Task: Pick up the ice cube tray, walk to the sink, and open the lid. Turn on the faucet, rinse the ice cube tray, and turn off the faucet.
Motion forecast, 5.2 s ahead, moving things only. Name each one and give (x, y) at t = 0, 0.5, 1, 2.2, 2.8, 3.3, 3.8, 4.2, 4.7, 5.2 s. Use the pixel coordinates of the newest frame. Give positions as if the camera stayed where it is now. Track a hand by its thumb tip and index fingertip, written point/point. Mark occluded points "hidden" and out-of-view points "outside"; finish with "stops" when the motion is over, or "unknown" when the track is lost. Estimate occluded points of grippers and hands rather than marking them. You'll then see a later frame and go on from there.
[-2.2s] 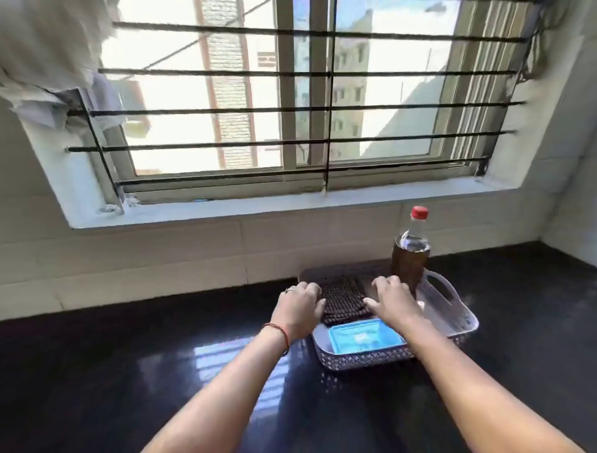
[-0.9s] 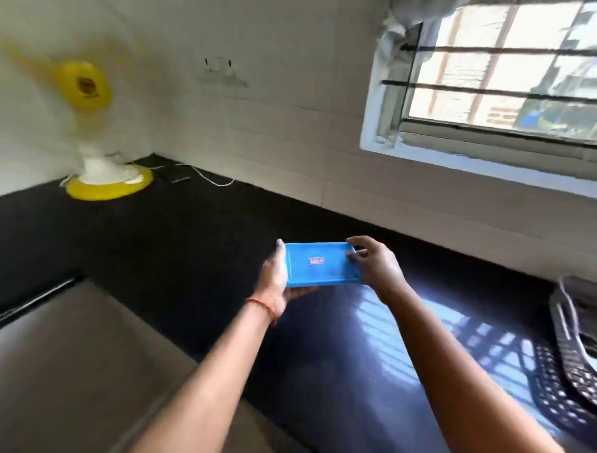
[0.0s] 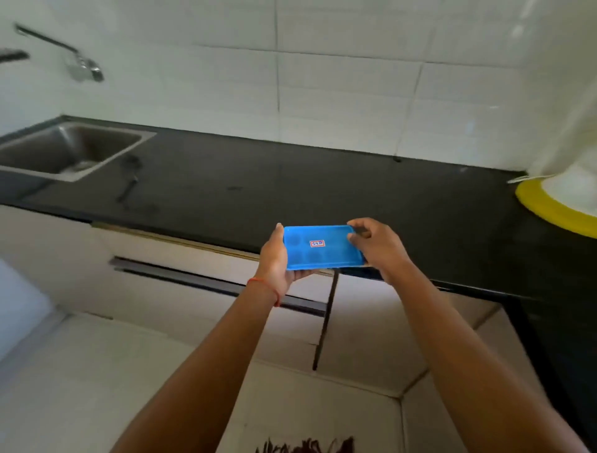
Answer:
blue ice cube tray: (323, 249) (155, 201) (96, 165) (77, 148) (82, 142) (82, 124) (86, 125) (85, 119) (83, 116) (76, 126)
blue translucent lid: (323, 246) (152, 197) (94, 161) (76, 145) (64, 128) (75, 132) (78, 135) (78, 129) (76, 127) (75, 136)
left hand: (281, 226)/(303, 235) (108, 181)/(136, 189) (55, 149)/(79, 154) (57, 133)/(74, 139) (64, 123)/(84, 134) (67, 120)/(80, 126) (71, 115)/(83, 123) (69, 107)/(78, 115) (65, 104)/(77, 113) (68, 112)/(82, 122)
right hand: (350, 232)/(352, 221) (174, 186)/(176, 178) (108, 149)/(110, 145) (83, 141)/(95, 139) (76, 127)/(77, 122) (90, 133)/(78, 124) (87, 97)/(92, 89) (78, 76)/(86, 65) (76, 77)/(80, 62) (68, 118)/(78, 122)

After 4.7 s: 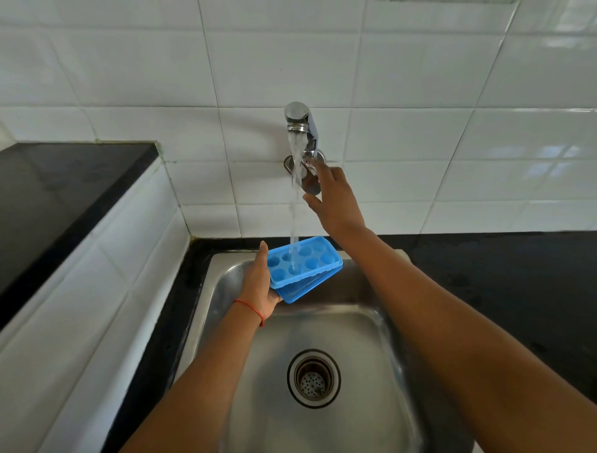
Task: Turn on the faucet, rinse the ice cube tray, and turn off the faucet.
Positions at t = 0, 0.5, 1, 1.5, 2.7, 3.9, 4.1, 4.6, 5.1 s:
blue ice cube tray: (303, 261) (292, 284) (308, 275) (319, 273) (289, 274) (284, 279) (281, 284) (285, 287) (286, 276)
blue translucent lid: (303, 288) (307, 308) (300, 305) (310, 305) (291, 303) (282, 308) (278, 313) (278, 319) (275, 314)
left hand: (267, 245)/(283, 255) (277, 260)/(294, 269) (275, 254)/(294, 263) (283, 252)/(305, 264) (261, 258)/(274, 265) (247, 264)/(263, 270) (244, 265)/(259, 271) (248, 267)/(261, 275) (247, 265)/(265, 273)
right hand: (308, 192)/(312, 159) (297, 280)/(301, 276) (290, 276)/(279, 264) (292, 278)/(289, 269) (300, 292)/(283, 276) (306, 265)/(300, 257) (301, 273)/(302, 268) (308, 281)/(301, 266) (275, 298)/(275, 270)

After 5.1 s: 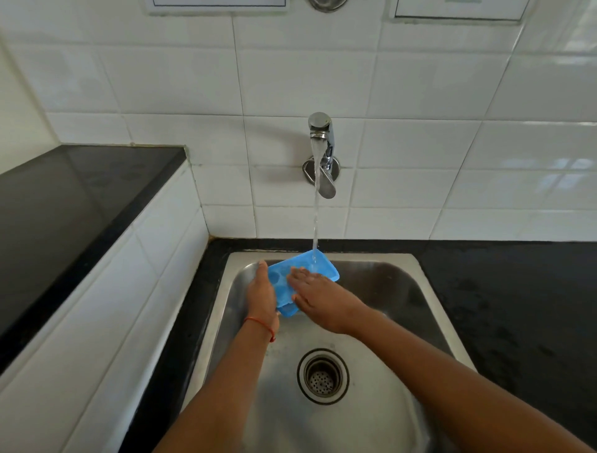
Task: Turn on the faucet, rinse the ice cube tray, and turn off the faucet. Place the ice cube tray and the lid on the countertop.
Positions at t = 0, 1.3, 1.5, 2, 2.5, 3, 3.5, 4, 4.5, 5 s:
blue ice cube tray: (300, 274) (351, 278) (355, 281) (377, 274) (307, 280) (300, 278) (298, 282) (320, 295) (339, 266) (351, 298)
blue translucent lid: (289, 309) (331, 306) (324, 287) (332, 269) (299, 308) (294, 303) (286, 313) (303, 338) (312, 293) (297, 316)
left hand: (264, 262)/(280, 270) (317, 254)/(326, 272) (316, 266)/(320, 273) (324, 276)/(327, 270) (285, 267)/(289, 273) (270, 262)/(279, 272) (266, 268)/(276, 274) (290, 329)/(288, 318) (306, 318)/(309, 297) (288, 340)/(296, 321)
right hand: (291, 293)/(290, 267) (374, 274)/(370, 267) (380, 270)/(380, 262) (398, 264)/(405, 258) (332, 274)/(328, 276) (314, 187)/(335, 202) (318, 270)/(318, 279) (326, 298)/(328, 266) (358, 291)/(348, 256) (371, 325)/(361, 292)

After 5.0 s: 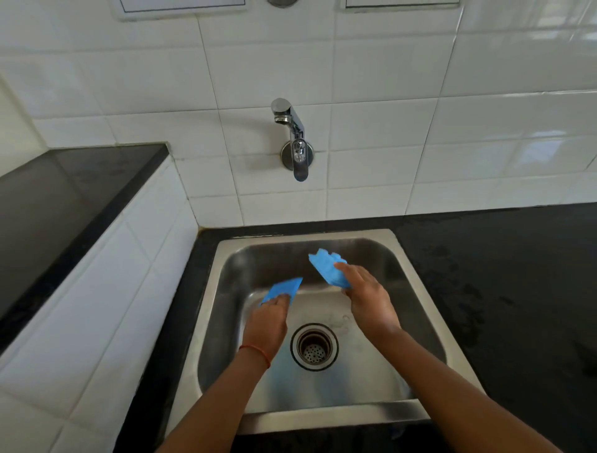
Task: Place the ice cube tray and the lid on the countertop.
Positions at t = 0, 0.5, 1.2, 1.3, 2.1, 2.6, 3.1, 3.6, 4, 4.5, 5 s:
blue ice cube tray: (329, 267) (329, 274) (368, 267) (388, 268) outside hidden hidden hidden hidden hidden hidden
blue translucent lid: (284, 290) (300, 303) (315, 287) (326, 283) outside outside hidden hidden hidden hidden hidden
left hand: (276, 311)/(283, 294) (285, 307)/(291, 295) (300, 286)/(297, 282) (315, 283)/(310, 282) outside outside unknown
right hand: (348, 289)/(337, 260) (347, 285)/(334, 259) (398, 265)/(393, 264) (423, 268)/(414, 267) outside unknown

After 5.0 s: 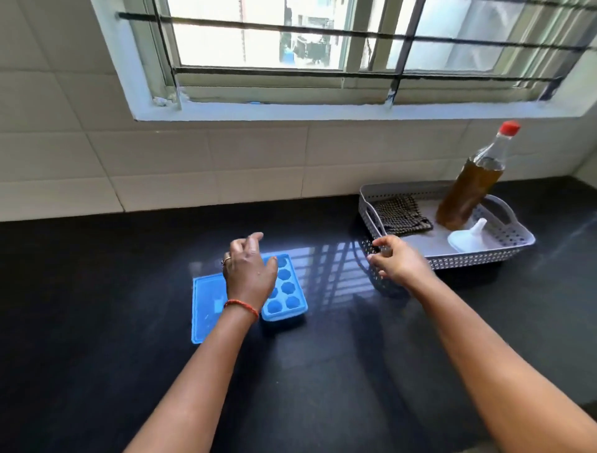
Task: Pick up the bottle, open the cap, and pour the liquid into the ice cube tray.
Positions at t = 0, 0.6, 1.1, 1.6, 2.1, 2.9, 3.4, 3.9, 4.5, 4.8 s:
small white funnel: (468, 239) (466, 240) (433, 224) (324, 215) (302, 248) stops
plastic bottle of amber liquid: (474, 184) (474, 184) (474, 184) (460, 180) (405, 177) (324, 248) (334, 244) (341, 239) (350, 234) (350, 235)
red bottle cap: (509, 129) (509, 129) (509, 129) (483, 127) (431, 91) (304, 174) (321, 168) (332, 164) (342, 161) (327, 151)
left hand: (270, 256)/(257, 234) (427, 223)/(418, 204) (452, 213)/(439, 213) (339, 200)/(327, 192) (321, 223)/(302, 211) (322, 164)/(317, 171) (335, 162)/(317, 158) (349, 165)/(331, 155) (344, 162)/(336, 147) (357, 143)/(321, 152)
right hand: (367, 256)/(371, 247) (480, 221)/(474, 218) (470, 189)/(484, 182) (445, 184)/(474, 167) (392, 189)/(415, 159) (307, 265)/(337, 215) (316, 262)/(338, 212) (326, 257)/(349, 206) (333, 249)/(363, 200) (336, 252)/(367, 200)

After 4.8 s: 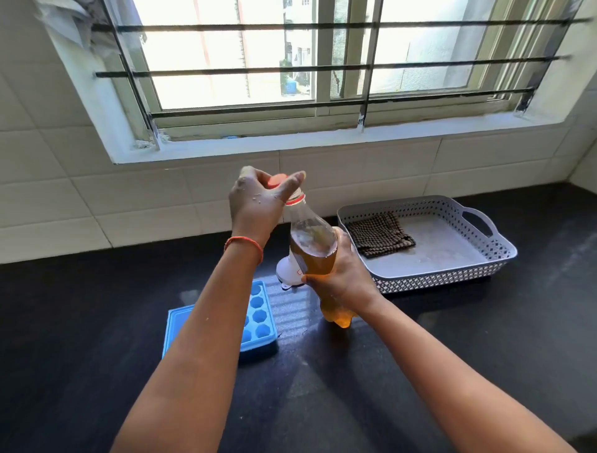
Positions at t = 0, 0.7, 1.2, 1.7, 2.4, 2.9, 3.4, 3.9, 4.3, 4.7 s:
small white funnel: (290, 270) (302, 265) (273, 233) (219, 250) (238, 259) stops
plastic bottle of amber liquid: (317, 259) (361, 242) (335, 253) (298, 269) (302, 283) stops
red bottle cap: (278, 181) (316, 314) stops
left hand: (304, 172)/(274, 181) (318, 279)/(309, 252) (260, 240)/(257, 243) (234, 263)/(226, 243) (238, 278)/(218, 251) stops
right hand: (300, 277)/(331, 224) (337, 249)/(373, 213) (314, 261)/(341, 222) (280, 280)/(297, 227) (289, 296)/(287, 237) (289, 297)/(283, 238) stops

